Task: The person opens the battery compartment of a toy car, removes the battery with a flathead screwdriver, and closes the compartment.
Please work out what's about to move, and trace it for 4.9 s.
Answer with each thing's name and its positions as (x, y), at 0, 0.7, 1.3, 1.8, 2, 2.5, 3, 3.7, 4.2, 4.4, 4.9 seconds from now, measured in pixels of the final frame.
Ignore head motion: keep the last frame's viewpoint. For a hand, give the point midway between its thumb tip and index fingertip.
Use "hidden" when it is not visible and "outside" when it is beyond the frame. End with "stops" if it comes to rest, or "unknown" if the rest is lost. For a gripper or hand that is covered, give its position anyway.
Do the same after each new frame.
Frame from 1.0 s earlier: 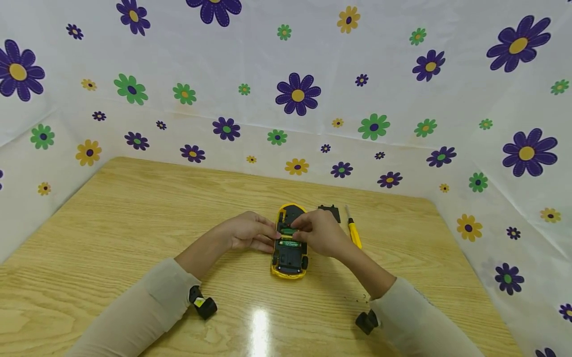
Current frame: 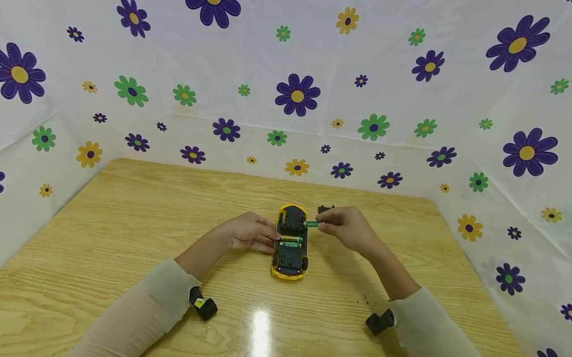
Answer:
green AA battery: (312, 224) (330, 224) (326, 228) (329, 226) (330, 226) (330, 226) (330, 226) hidden hidden hidden (333, 223)
right hand: (317, 222) (335, 221) (332, 224) (334, 224) (335, 224) (335, 225) (334, 223) (309, 228) (295, 237) (292, 239) (289, 241)

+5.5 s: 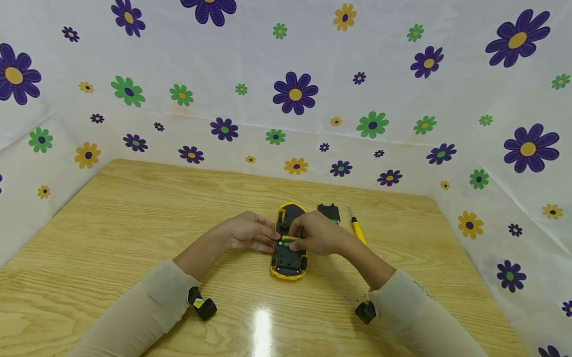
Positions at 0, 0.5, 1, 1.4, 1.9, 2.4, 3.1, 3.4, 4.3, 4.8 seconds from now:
gold and green AA battery: (290, 238) (290, 239) (299, 233) (313, 233) (327, 235) (330, 234) (330, 233) (329, 232) hidden hidden
right hand: (291, 242) (291, 243) (299, 236) (313, 236) (329, 237) (330, 235) (332, 233) (332, 232) (322, 225) (306, 230)

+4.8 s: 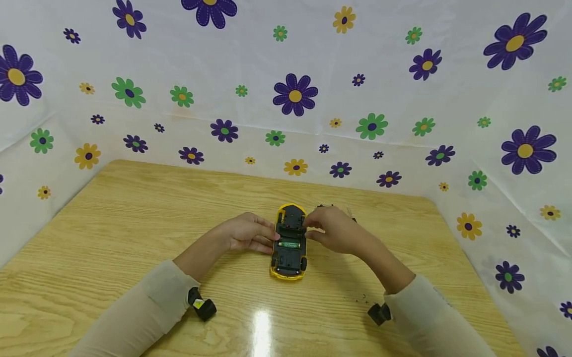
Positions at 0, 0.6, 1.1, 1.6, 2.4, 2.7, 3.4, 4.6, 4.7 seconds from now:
green AA battery: (289, 244) (287, 244) (286, 244) (287, 244) (297, 239) (309, 236) (329, 237) (330, 232) (332, 232)
right hand: (306, 231) (291, 243) (288, 248) (289, 247) (300, 240) (311, 238) (330, 237) (335, 228) (335, 226)

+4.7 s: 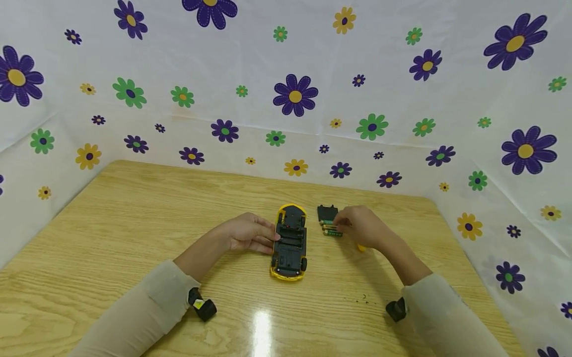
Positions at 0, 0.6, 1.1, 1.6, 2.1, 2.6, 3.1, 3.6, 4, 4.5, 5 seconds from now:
black plastic battery cover: (328, 213) (328, 213) (327, 213) (328, 212) (327, 212) (329, 208) (330, 207) (331, 206) (328, 204) (318, 206) (311, 212)
right hand: (336, 226) (333, 211) (332, 205) (330, 206) (330, 206) (333, 200) (336, 199) (338, 198) (335, 196) (326, 199) (318, 205)

